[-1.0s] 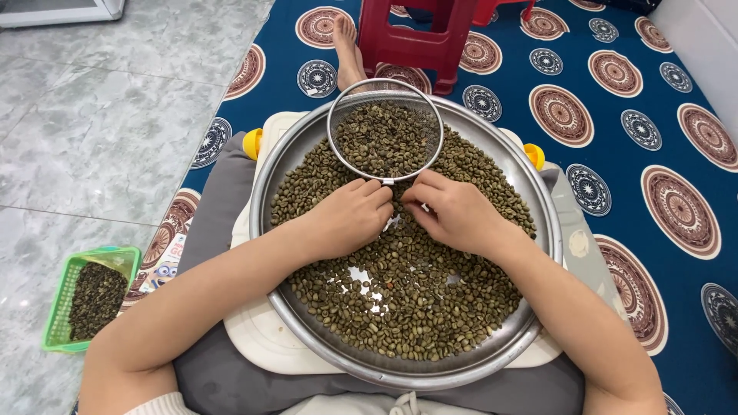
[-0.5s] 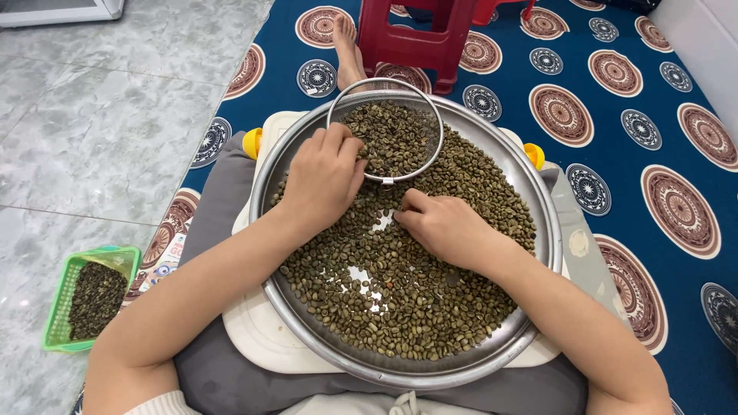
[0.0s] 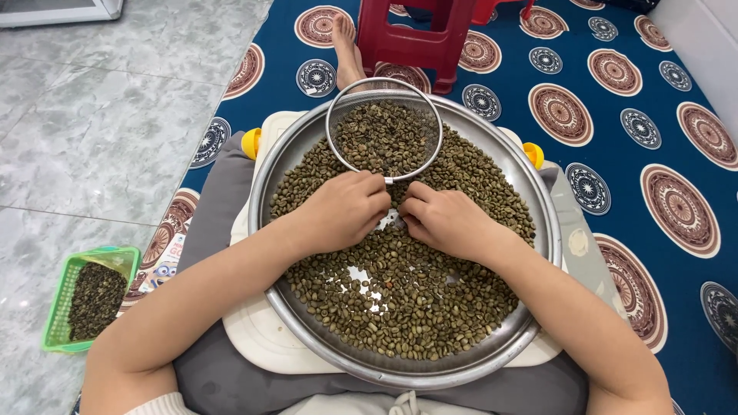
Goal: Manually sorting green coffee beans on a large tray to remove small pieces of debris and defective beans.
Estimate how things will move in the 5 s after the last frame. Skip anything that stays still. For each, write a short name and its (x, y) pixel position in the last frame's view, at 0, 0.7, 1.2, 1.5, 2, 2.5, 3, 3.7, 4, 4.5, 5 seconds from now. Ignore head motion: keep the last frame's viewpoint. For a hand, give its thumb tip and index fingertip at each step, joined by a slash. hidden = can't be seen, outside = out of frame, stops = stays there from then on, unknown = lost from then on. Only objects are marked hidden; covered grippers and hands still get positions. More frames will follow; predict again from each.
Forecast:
left hand: (379, 198)/(380, 196) (376, 220)/(380, 215) (373, 220)/(380, 218) (373, 221)/(385, 218) (376, 218)/(385, 213) (378, 221)/(374, 213) (376, 221)/(370, 212) (377, 183)/(384, 187) (373, 176)/(381, 172) (383, 192)/(390, 195) (374, 212)/(385, 209)
right hand: (411, 216)/(415, 214) (408, 207)/(414, 207) (420, 211)/(414, 206) (410, 216)/(410, 215) (410, 222)/(412, 221) (406, 222)/(408, 223) (400, 221)/(402, 218) (426, 206)/(424, 204) (414, 214)/(410, 211) (411, 191)/(404, 186) (419, 200)/(418, 195)

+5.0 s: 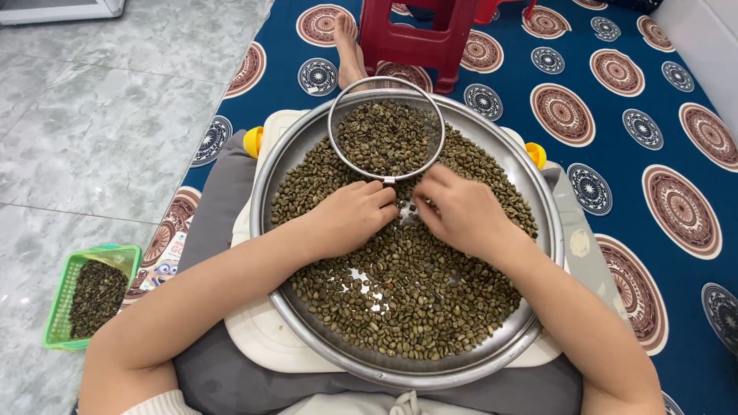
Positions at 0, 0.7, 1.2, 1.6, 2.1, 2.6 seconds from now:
left hand: (376, 212)/(387, 209) (383, 215)/(385, 206) (360, 159)/(359, 157) (382, 185)/(386, 188) (390, 205)/(385, 205) (386, 214)/(385, 209)
right hand: (421, 200)/(420, 195) (412, 216)/(419, 216) (424, 203)/(424, 202) (419, 208)/(422, 208) (423, 177)/(418, 173) (428, 213)/(432, 208)

